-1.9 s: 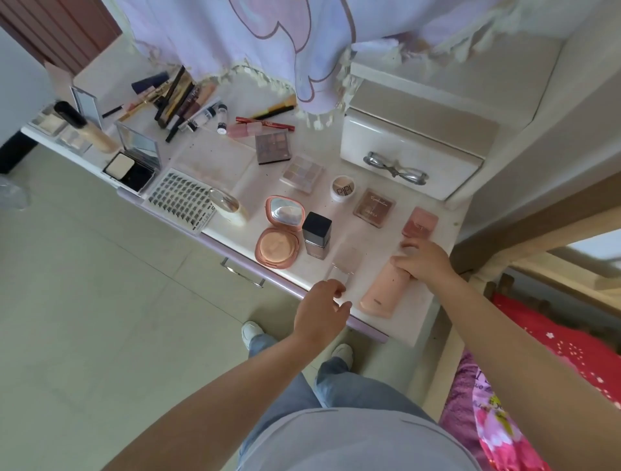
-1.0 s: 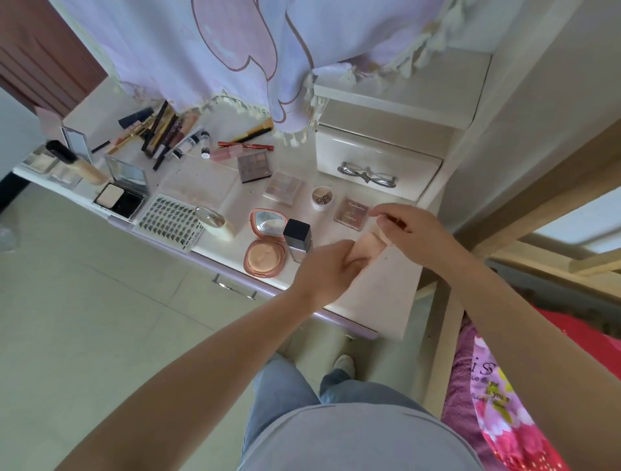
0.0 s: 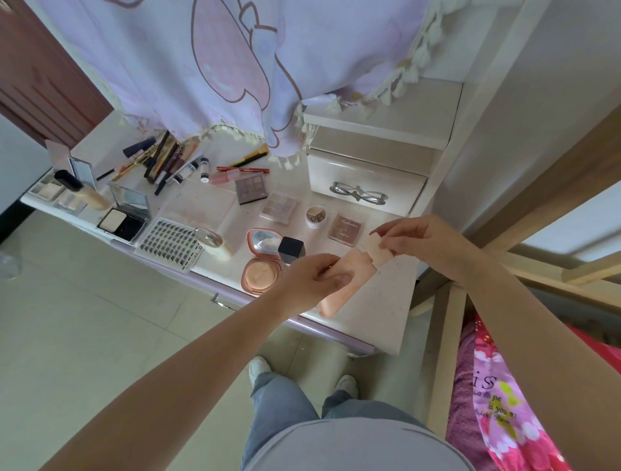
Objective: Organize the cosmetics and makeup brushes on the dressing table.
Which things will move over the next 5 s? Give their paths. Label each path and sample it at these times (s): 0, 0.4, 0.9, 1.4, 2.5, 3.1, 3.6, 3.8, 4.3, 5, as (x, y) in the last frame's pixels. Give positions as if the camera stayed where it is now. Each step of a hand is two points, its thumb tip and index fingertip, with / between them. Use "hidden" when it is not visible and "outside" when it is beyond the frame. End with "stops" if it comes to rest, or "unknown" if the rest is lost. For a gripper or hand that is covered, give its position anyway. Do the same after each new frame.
peach cosmetic tube: (353, 273) (358, 293) (362, 302) stops
pink blush compact: (388, 240) (388, 240) (388, 240) (385, 238) (407, 188) (381, 208) (379, 244) (381, 244) (388, 248) (388, 247)
left hand: (349, 272)/(350, 274) (348, 296)/(351, 281) (353, 307)/(344, 301) (346, 299)/(339, 293) (397, 218)/(399, 177) (359, 233)/(379, 200) (365, 252)/(369, 238) (366, 250)/(370, 243) (366, 257)/(368, 255) (341, 261)/(333, 252)
right hand: (383, 247)/(370, 246) (378, 266)/(369, 255) (376, 275)/(369, 267) (385, 248)/(385, 235) (398, 216)/(402, 179) (395, 195)/(381, 193) (398, 204)/(390, 220) (398, 209)/(389, 224) (403, 219)/(399, 231) (348, 240)/(345, 224)

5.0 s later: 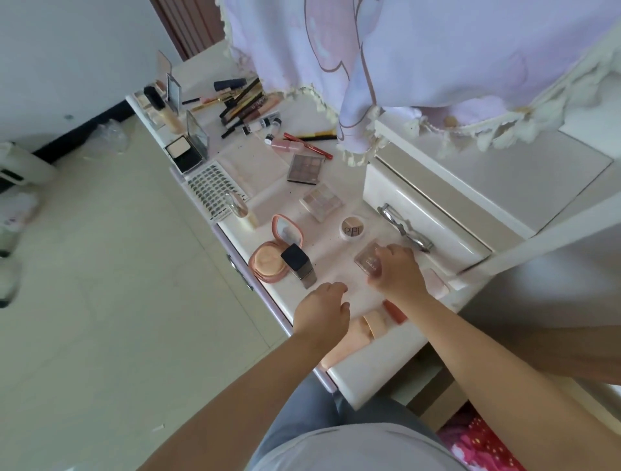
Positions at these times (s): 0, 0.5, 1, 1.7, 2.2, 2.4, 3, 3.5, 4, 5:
four-shade eyeshadow palette: (370, 259) (403, 282) (398, 275) (394, 274) (387, 272) (383, 271) (371, 279) (367, 274) (371, 270) (363, 271)
left hand: (345, 294)/(345, 278) (392, 283)/(393, 268) (390, 280)/(392, 263) (386, 280)/(386, 263) (380, 273)/(378, 260) (378, 274)/(378, 261) (352, 279)/(350, 267) (348, 277)/(346, 264) (357, 270)/(341, 257) (280, 213)/(280, 196)
right hand: (371, 272)/(378, 252) (403, 297)/(399, 280) (403, 285)/(399, 272) (407, 283)/(387, 273) (391, 275)/(382, 272) (391, 278)/(382, 273) (415, 241)/(403, 255) (402, 263)/(392, 260) (401, 267)/(386, 250) (340, 232)/(343, 214)

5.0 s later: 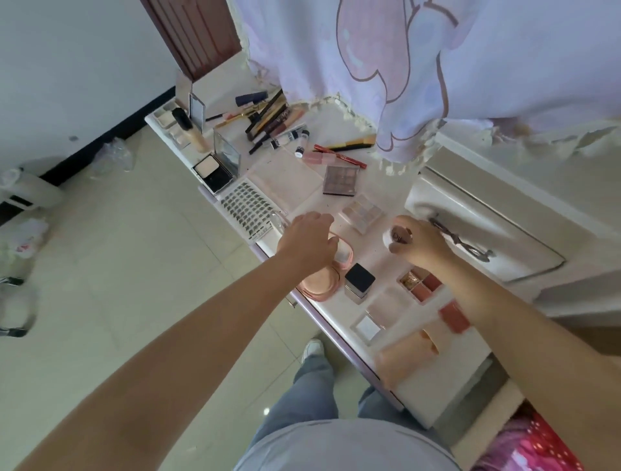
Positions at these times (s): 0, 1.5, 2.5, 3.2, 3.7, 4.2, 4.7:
round concealer pot: (397, 238) (374, 218) (387, 259) stops
round concealer lid with lettering: (401, 235) (394, 231) (413, 244) hidden hidden (398, 242) (398, 242)
clear pastel eyeshadow palette: (361, 213) (361, 213) (361, 213) (358, 213) (355, 198) (356, 187) (356, 184)
left hand: (334, 231)/(329, 214) (373, 194)/(374, 233) (394, 234)/(379, 240) (328, 194)/(332, 193) (345, 195)/(345, 178) (339, 186)/(358, 165) (338, 185)/(350, 155)
right hand: (391, 245)/(390, 226) (390, 228)/(400, 214) (410, 253)/(426, 228) (349, 229)/(366, 208) (351, 208)/(355, 193) (352, 201)/(354, 176) (368, 223)/(352, 178)

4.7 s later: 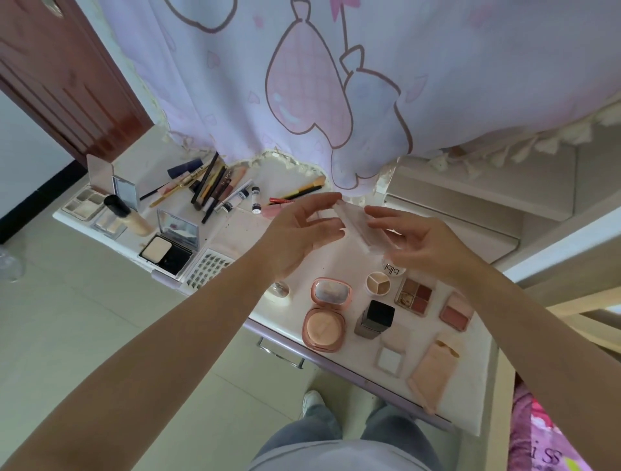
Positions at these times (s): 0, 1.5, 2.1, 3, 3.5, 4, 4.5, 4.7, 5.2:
clear pastel eyeshadow palette: (359, 227) (368, 223) (336, 250) (348, 268) stops
dark nine-shade eyeshadow palette: (307, 223) (307, 223) (307, 223) (307, 223) (307, 223) (305, 224) (314, 231) (314, 237) (294, 175)
left hand: (344, 233)/(346, 203) (356, 241)/(356, 206) (324, 262)/(327, 228) (334, 274)/(333, 251) (319, 254)/(318, 242) (274, 228)/(275, 219) (267, 224)/(274, 215) (273, 225)/(279, 214) (280, 188)/(293, 149)
right hand: (381, 259)/(359, 223) (393, 201)/(385, 207) (372, 198)/(362, 222) (376, 234)/(369, 251) (372, 247)/(373, 254) (317, 233)/(312, 224) (321, 239)/(311, 221) (310, 253)/(316, 230) (282, 195)/(286, 164)

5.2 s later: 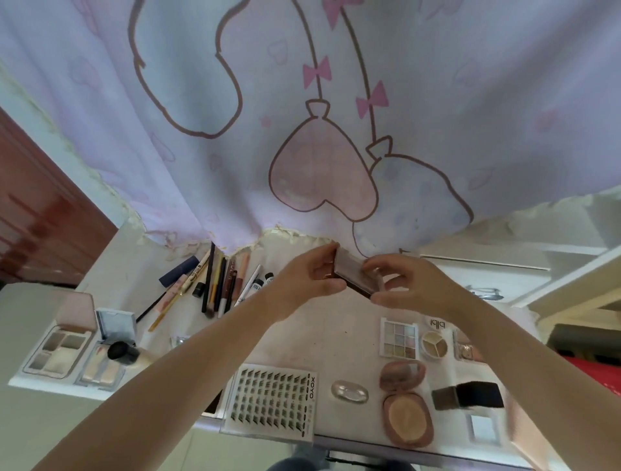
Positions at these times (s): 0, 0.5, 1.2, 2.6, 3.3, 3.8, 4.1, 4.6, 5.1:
dark nine-shade eyeshadow palette: (356, 273) (364, 254) (360, 223) (354, 345) stops
red makeup pencil: (318, 279) (318, 279) (318, 279) (318, 279) (318, 279) (316, 280) (315, 273) (319, 270) (190, 293)
left hand: (349, 292)/(345, 244) (358, 282)/(354, 220) (346, 222)/(331, 206) (338, 356)/(334, 338) (324, 327)/(319, 316) (282, 299)/(284, 287) (281, 303)/(281, 287) (311, 281)/(302, 297) (200, 287)/(187, 321)
right hand: (360, 302)/(358, 269) (374, 290)/(365, 248) (388, 227)/(374, 219) (366, 290)/(365, 312) (367, 283)/(372, 285) (341, 275)/(336, 275) (335, 269)/(334, 272) (329, 246)/(340, 269) (299, 227)/(300, 250)

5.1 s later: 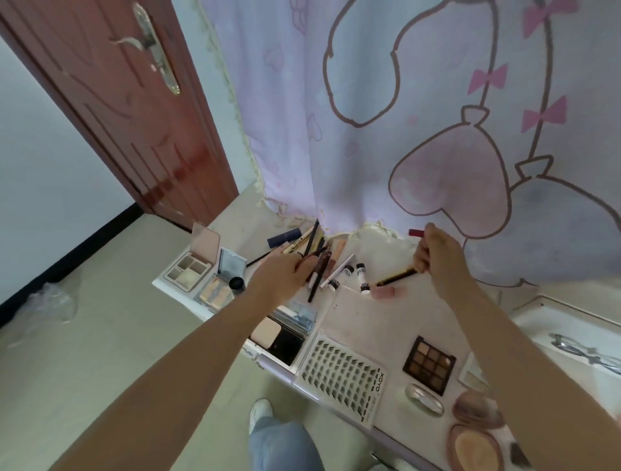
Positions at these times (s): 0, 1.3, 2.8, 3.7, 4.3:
red makeup pencil: (309, 256) (258, 196) (265, 230) stops
navy lipstick tube: (284, 238) hidden (294, 225) (404, 268) (453, 285)
left hand: (319, 254)/(302, 278) (254, 197)/(258, 202) (287, 226)/(289, 228) (396, 273)/(394, 274) (448, 290)/(442, 293)
right hand: (421, 227)/(419, 248) (272, 179)/(267, 197) (297, 217)/(297, 214) (422, 260)/(421, 240) (464, 316)/(468, 303)

